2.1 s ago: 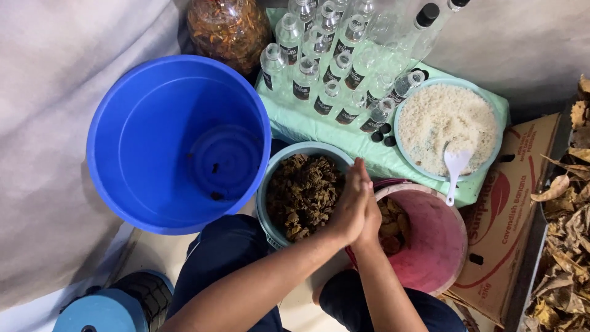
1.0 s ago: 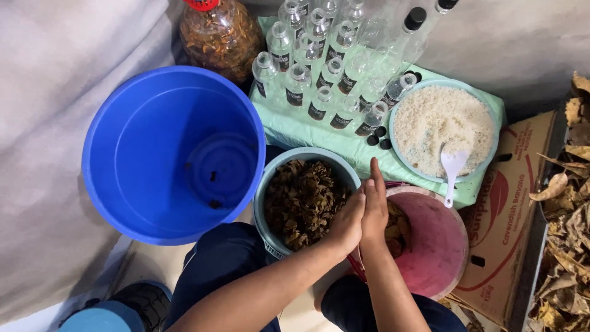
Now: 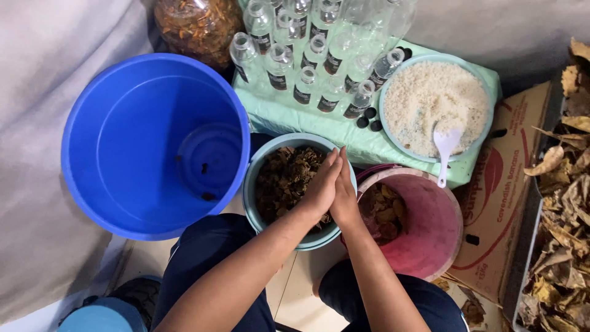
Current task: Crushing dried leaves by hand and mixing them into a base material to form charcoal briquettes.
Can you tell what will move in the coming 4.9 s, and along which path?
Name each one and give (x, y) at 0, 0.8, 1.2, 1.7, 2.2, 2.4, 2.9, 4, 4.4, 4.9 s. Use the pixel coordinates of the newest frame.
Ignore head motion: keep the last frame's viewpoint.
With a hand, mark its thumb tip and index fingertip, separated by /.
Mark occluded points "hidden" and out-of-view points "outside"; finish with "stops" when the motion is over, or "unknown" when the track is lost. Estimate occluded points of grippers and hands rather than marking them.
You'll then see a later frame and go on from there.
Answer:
handful of dried brown leaves: hidden hidden hidden hidden hidden hidden hidden outside outside (543, 326)
left hand: (341, 157)/(336, 146) (330, 161)/(332, 172) (343, 174)/(345, 172) (349, 186)/(355, 192) (430, 280)/(431, 283) (451, 289)/(455, 295) outside (536, 314)/(513, 311) (539, 305)/(533, 303) (558, 281)/(574, 307)
right hand: (321, 173)/(327, 146) (338, 177)/(336, 178) (393, 193)/(393, 176) outside outside outside outside outside outside outside/(560, 328)

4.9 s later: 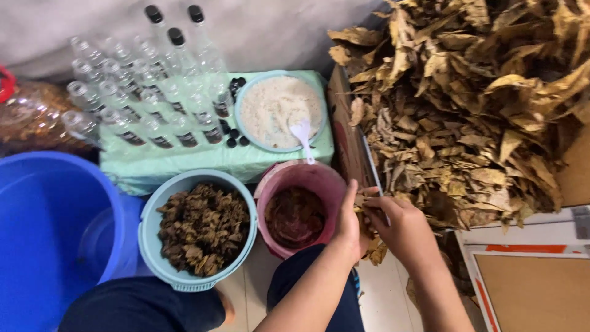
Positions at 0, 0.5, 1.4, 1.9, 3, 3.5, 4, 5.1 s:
handful of dried brown leaves: (363, 210) (233, 190) (203, 205) (188, 212) hidden hidden (195, 216) hidden
left hand: (351, 176)/(378, 188) (221, 162)/(242, 179) (206, 191)/(211, 169) (156, 180)/(161, 171) (155, 173)/(160, 163) (140, 171)/(156, 157) (191, 174)/(196, 176) (210, 186)/(213, 190)
right hand: (372, 216)/(369, 205) (234, 213)/(228, 209) (219, 173)/(214, 167) (179, 195)/(174, 185) (176, 179)/(169, 160) (186, 186)/(183, 172) (189, 209)/(179, 223) (300, 185)/(312, 178)

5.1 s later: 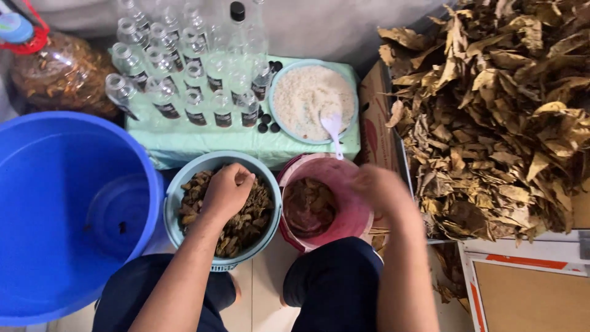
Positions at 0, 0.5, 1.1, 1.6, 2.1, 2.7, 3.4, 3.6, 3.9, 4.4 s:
handful of dried brown leaves: hidden hidden (458, 159) (375, 137) (233, 171) (239, 172) (221, 173) (218, 163) hidden hidden
left hand: (251, 175)/(250, 179) (258, 183)/(253, 187) (258, 183)/(254, 187) (281, 178)/(276, 177) (220, 151)/(233, 150) (229, 153)/(238, 156) (209, 155)/(224, 167) (224, 169)/(220, 154) (221, 168)/(213, 150) (212, 157)/(208, 146)
right hand: (345, 186)/(353, 181) (449, 179)/(454, 150) (461, 164)/(463, 151) (386, 150)/(387, 134) (233, 180)/(229, 176) (228, 173)/(227, 169) (222, 171)/(209, 161) (219, 168)/(213, 151) (244, 158)/(241, 141) (223, 158)/(215, 142)

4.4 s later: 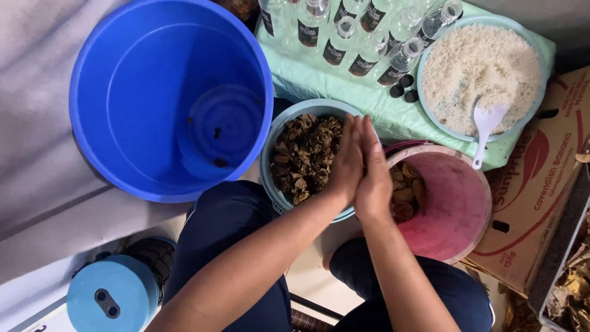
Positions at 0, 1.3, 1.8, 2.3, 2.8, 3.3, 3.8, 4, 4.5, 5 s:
left hand: (351, 129)/(347, 111) (355, 125)/(363, 107) (358, 142)/(357, 125) (353, 134)/(354, 119) (352, 152)/(359, 166) (342, 170)/(341, 165) (360, 188)/(356, 188) (370, 193)/(363, 191) (395, 216)/(389, 212) (557, 294)/(551, 289)
right hand: (377, 143)/(368, 115) (358, 154)/(350, 115) (394, 146)/(390, 110) (363, 156)/(335, 162) (350, 173)/(347, 165) (345, 186)/(358, 163) (483, 222)/(505, 205) outside outside outside

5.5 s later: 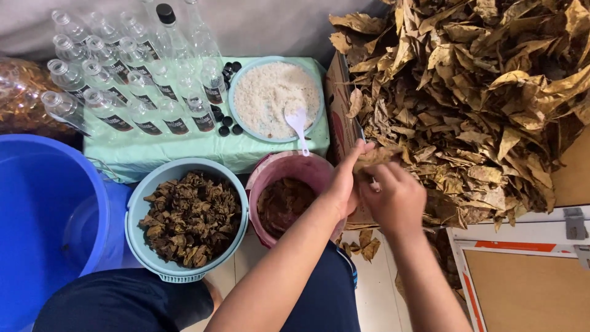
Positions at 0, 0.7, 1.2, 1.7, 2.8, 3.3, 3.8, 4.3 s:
handful of dried brown leaves: (372, 160) (211, 185) (185, 192) (158, 199) (205, 202) hidden hidden hidden
left hand: (363, 139)/(373, 145) (204, 161)/(202, 166) (146, 174)/(158, 166) (119, 167)/(147, 161) (188, 196)/(197, 203) (193, 205)/(185, 197) (210, 204)/(205, 202) (288, 209)/(290, 208)
right hand: (363, 179)/(367, 171) (211, 191)/(211, 181) (173, 176)/(173, 161) (147, 202)/(148, 179) (207, 199)/(211, 203) (209, 217)/(209, 198) (320, 186)/(324, 169) (445, 211)/(453, 203)

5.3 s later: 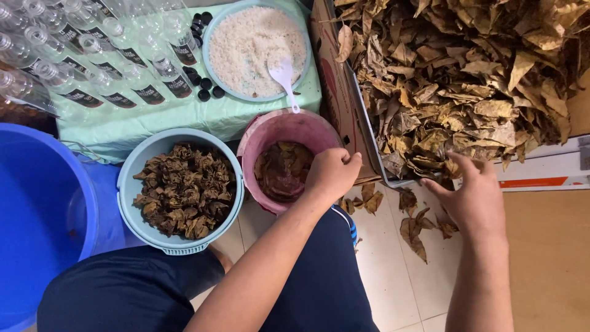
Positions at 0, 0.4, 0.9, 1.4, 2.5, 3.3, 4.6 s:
handful of dried brown leaves: (441, 168) (422, 164) (429, 160) (388, 161) (156, 174) (151, 166) (196, 167)
left hand: (356, 156)/(345, 177) (350, 158)/(343, 176) (328, 162)/(325, 173) (301, 156)/(309, 155) (148, 151)/(163, 161) (135, 151)/(156, 147) (175, 151)/(201, 143)
right hand: (422, 183)/(450, 152) (425, 171)/(429, 160) (429, 165)/(428, 150) (387, 152)/(385, 143) (145, 184)/(137, 175) (141, 171)/(133, 158) (196, 144)/(187, 156)

